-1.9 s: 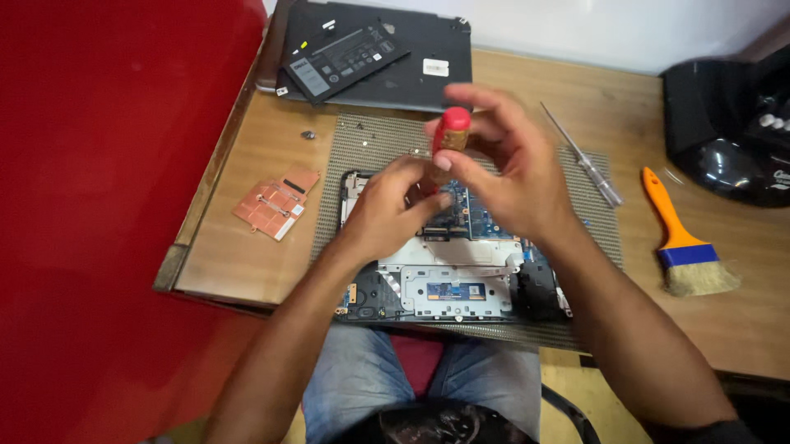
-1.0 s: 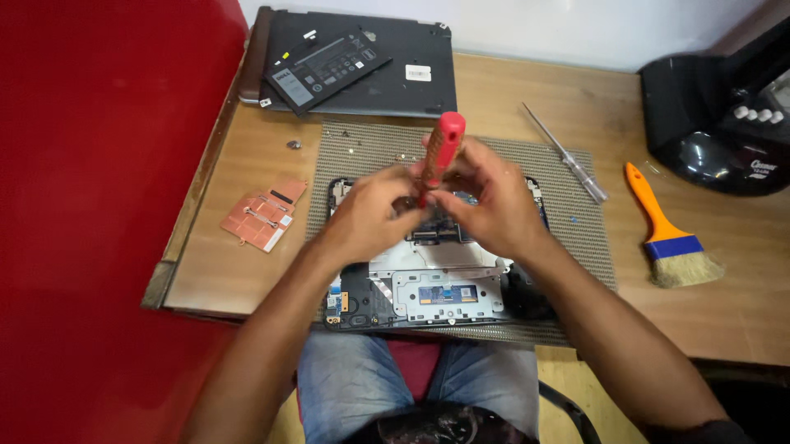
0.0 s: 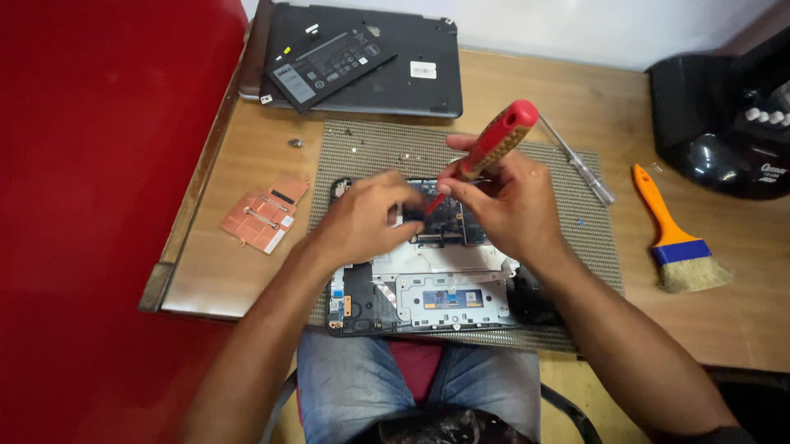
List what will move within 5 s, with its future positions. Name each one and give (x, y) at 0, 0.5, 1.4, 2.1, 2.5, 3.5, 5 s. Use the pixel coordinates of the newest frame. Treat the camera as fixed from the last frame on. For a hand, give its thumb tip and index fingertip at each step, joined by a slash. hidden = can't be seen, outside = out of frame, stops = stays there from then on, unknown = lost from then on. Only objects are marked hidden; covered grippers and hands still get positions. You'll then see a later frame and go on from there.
red-handled screwdriver: (475, 160) (463, 175) (439, 172) (451, 167) (441, 171) (445, 172) (545, 130)
left hand: (418, 228)/(420, 210) (421, 227)/(422, 223) (417, 229)/(420, 221) (410, 230)/(416, 225) (417, 229)/(420, 225) (423, 227)/(417, 220) (419, 162)/(421, 164)
right hand: (438, 187)/(448, 143) (437, 199)/(441, 162) (424, 202)/(428, 183) (432, 198)/(438, 180) (424, 201)/(432, 185) (420, 202)/(425, 170) (506, 150)/(515, 122)

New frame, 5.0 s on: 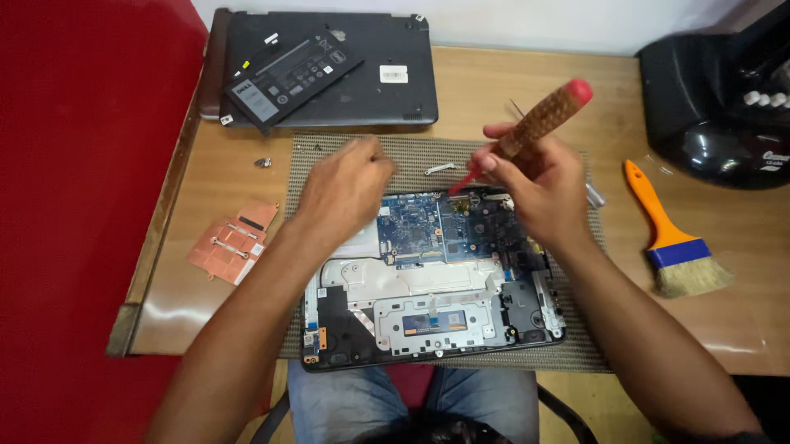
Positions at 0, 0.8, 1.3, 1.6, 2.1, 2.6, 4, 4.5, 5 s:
red-handled screwdriver: (518, 138) (534, 128) (574, 141) (557, 163) (594, 136) (654, 133) (671, 155) (659, 264) (638, 292)
left hand: (390, 176)/(393, 177) (420, 174)/(437, 160) (429, 240)/(434, 229) (427, 242)/(433, 228) (427, 244)/(445, 205) (445, 269)/(461, 217) (537, 333)/(545, 264) (575, 320)/(577, 281) (580, 326)/(573, 322)
right hand: (478, 162)/(486, 131) (484, 153)/(501, 123) (525, 168)/(544, 148) (511, 185)/(529, 163) (547, 153)/(567, 136) (611, 138)/(629, 125) (634, 150)/(657, 135) (609, 286)/(634, 274) (586, 313)/(609, 306)

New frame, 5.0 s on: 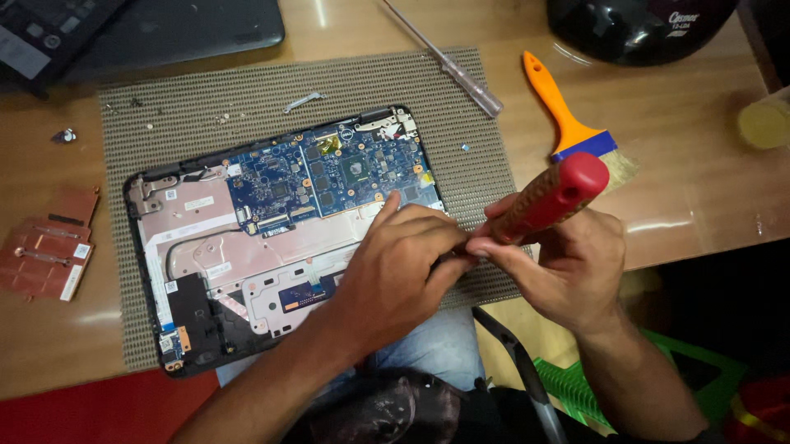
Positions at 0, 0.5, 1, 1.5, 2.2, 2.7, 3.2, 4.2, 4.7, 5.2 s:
red-handled screwdriver: (525, 212) (523, 223) (529, 231) (481, 269) (497, 252) (504, 244) (522, 259) (543, 242) (626, 215) (632, 196)
left hand: (471, 263)/(467, 258) (469, 263)/(469, 259) (476, 269)/(477, 258) (484, 271)/(478, 270) (491, 272)/(468, 258) (495, 276)/(465, 250) (476, 267)/(467, 255) (454, 274)/(457, 262) (466, 265)/(463, 268) (480, 272)/(467, 286)
right hand: (472, 249)/(496, 234) (471, 254)/(495, 234) (494, 250)/(588, 177) (548, 276)/(558, 222) (501, 237)/(544, 153) (462, 273)/(501, 167) (471, 258)/(479, 243) (493, 253)/(513, 195) (543, 228)/(584, 179) (569, 208)/(603, 178)

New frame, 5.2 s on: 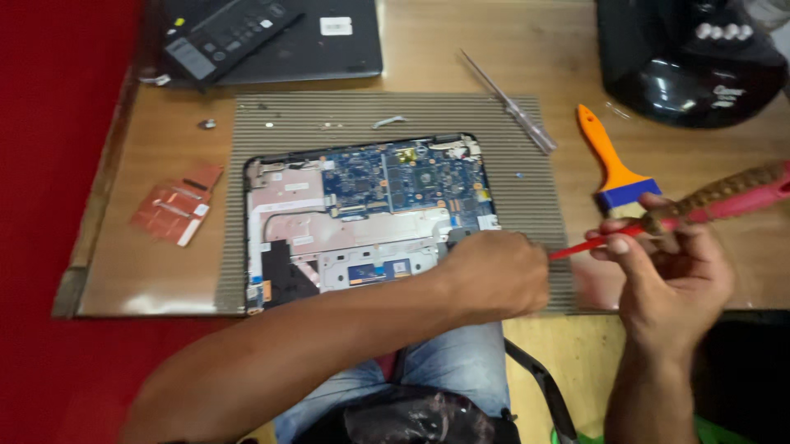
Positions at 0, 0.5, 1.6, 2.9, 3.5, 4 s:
red-handled screwdriver: (673, 216) (655, 206) (564, 204) (537, 191) (537, 180) (537, 180)
wide silver metal bracket: (489, 222) (489, 222) (489, 222) (489, 222) (500, 230) (520, 218)
left hand: (524, 285)/(510, 297) (544, 274)/(533, 273) (371, 103)/(371, 113) (427, 198)/(435, 135) (417, 215)/(440, 133) (418, 220)/(442, 143)
right hand: (614, 233)/(647, 210) (622, 217)/(650, 198) (549, 232)/(565, 198) (515, 243)/(529, 197) (495, 277)/(488, 210) (532, 233)/(522, 214)

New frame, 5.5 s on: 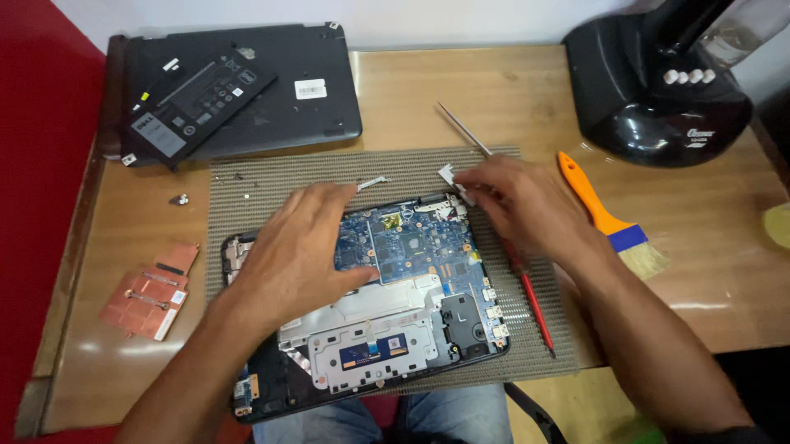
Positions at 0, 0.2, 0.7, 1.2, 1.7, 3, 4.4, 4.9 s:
left hand: (372, 278)/(355, 192) (377, 293)/(361, 215) (366, 280)/(388, 229) (370, 288)/(384, 225) (381, 300)/(388, 224) (416, 286)/(403, 204) (385, 285)/(394, 221) (401, 298)/(404, 238)
right hand: (472, 194)/(458, 184) (481, 188)/(470, 176) (479, 193)/(468, 186) (469, 217)/(462, 206) (476, 198)/(470, 190) (487, 210)/(503, 205) (491, 240)/(517, 214) (490, 241)/(512, 212)

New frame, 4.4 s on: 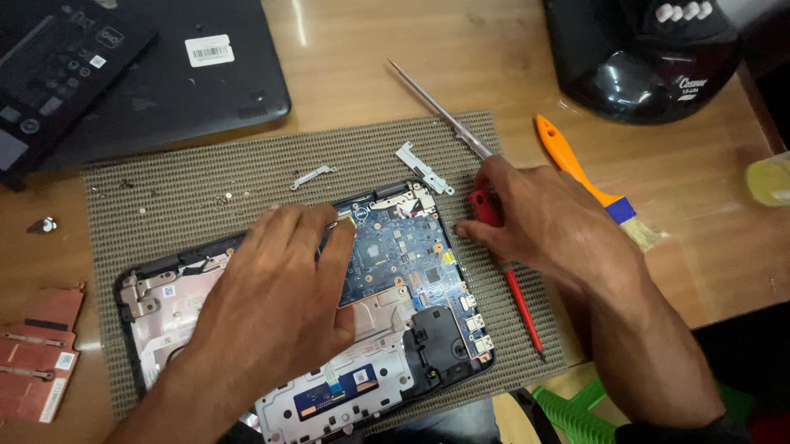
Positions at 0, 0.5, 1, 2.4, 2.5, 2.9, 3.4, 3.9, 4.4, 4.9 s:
left hand: (341, 304)/(344, 227) (362, 319)/(359, 246) (398, 302)/(397, 319) (387, 312)/(387, 320) (386, 318)/(388, 323) (347, 359)/(331, 371) (277, 325)/(268, 246) (290, 325)/(288, 223) (281, 325)/(279, 239) (279, 326)/(277, 243)
right hand: (464, 231)/(492, 197) (463, 233)/(486, 194) (450, 263)/(430, 254) (431, 287)/(423, 290) (436, 280)/(429, 277) (438, 254)/(424, 241) (424, 325)/(409, 291) (411, 332)/(400, 315) (405, 330)/(401, 313) (403, 321)/(394, 303)

